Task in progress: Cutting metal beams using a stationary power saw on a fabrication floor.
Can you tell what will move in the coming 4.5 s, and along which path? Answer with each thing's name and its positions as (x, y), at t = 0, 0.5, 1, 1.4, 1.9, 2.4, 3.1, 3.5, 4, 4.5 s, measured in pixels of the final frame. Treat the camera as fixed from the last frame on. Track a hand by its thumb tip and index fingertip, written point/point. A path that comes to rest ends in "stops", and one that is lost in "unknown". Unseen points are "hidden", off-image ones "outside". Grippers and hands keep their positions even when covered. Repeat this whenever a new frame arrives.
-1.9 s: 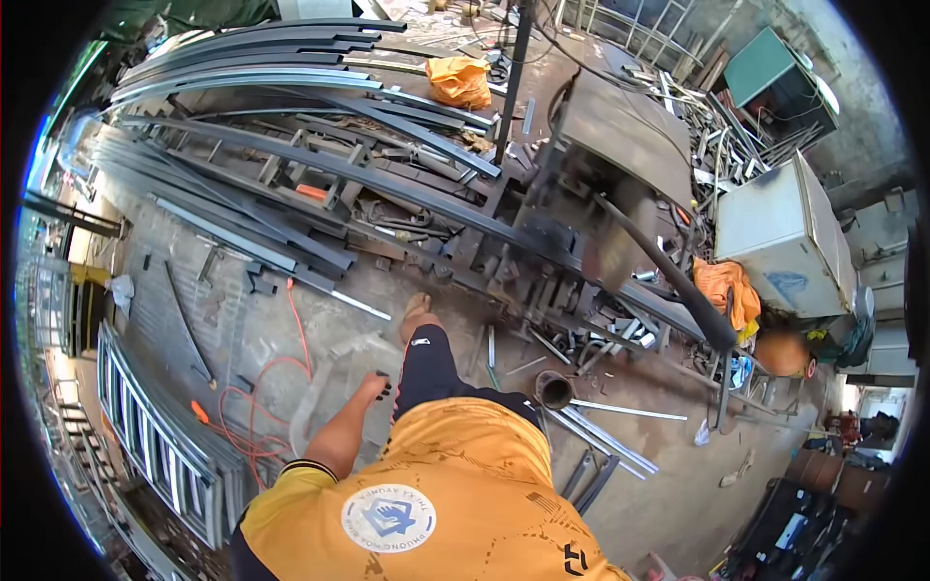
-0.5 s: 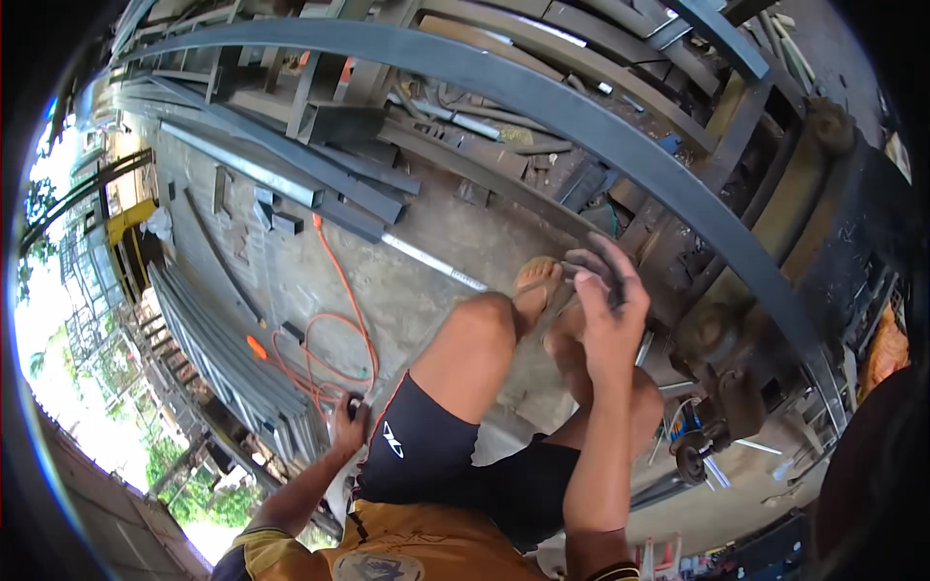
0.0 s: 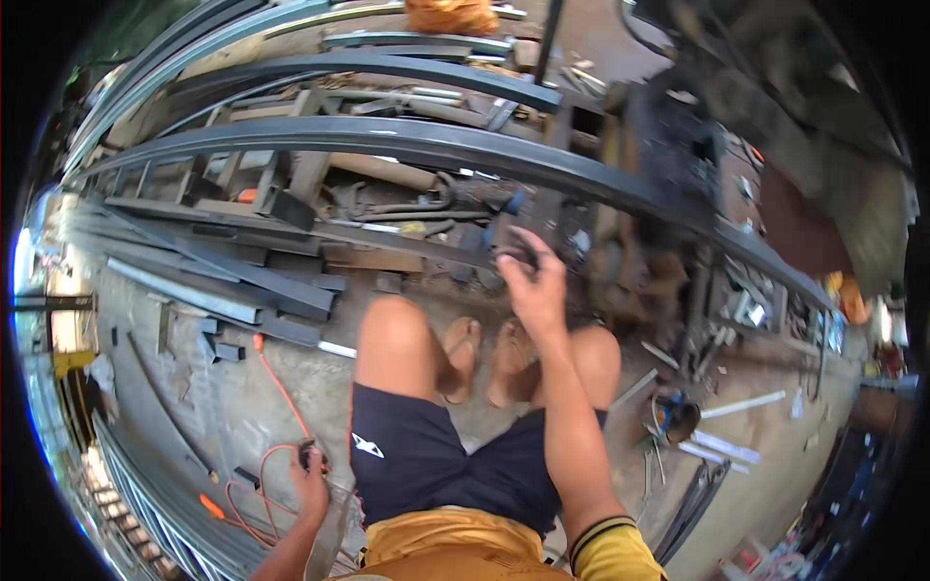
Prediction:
long dark steel beam: (421, 141) (421, 141) (421, 141) (510, 154) (532, 172) (539, 177) stops
left hand: (316, 450)/(313, 441) (268, 413)/(264, 403) (396, 210)/(394, 201) (513, 164)/(514, 130) (518, 183)/(515, 157) (520, 181)/(517, 162) unknown
right hand: (503, 258)/(509, 231) (552, 255)/(561, 233) (614, 280)/(621, 261) (593, 301)/(601, 282) (741, 243)/(751, 219) (812, 74)/(820, 45) (822, 62)/(820, 39) (816, 65)/(822, 47) (819, 73)/(824, 67) (831, 63)/(840, 71)

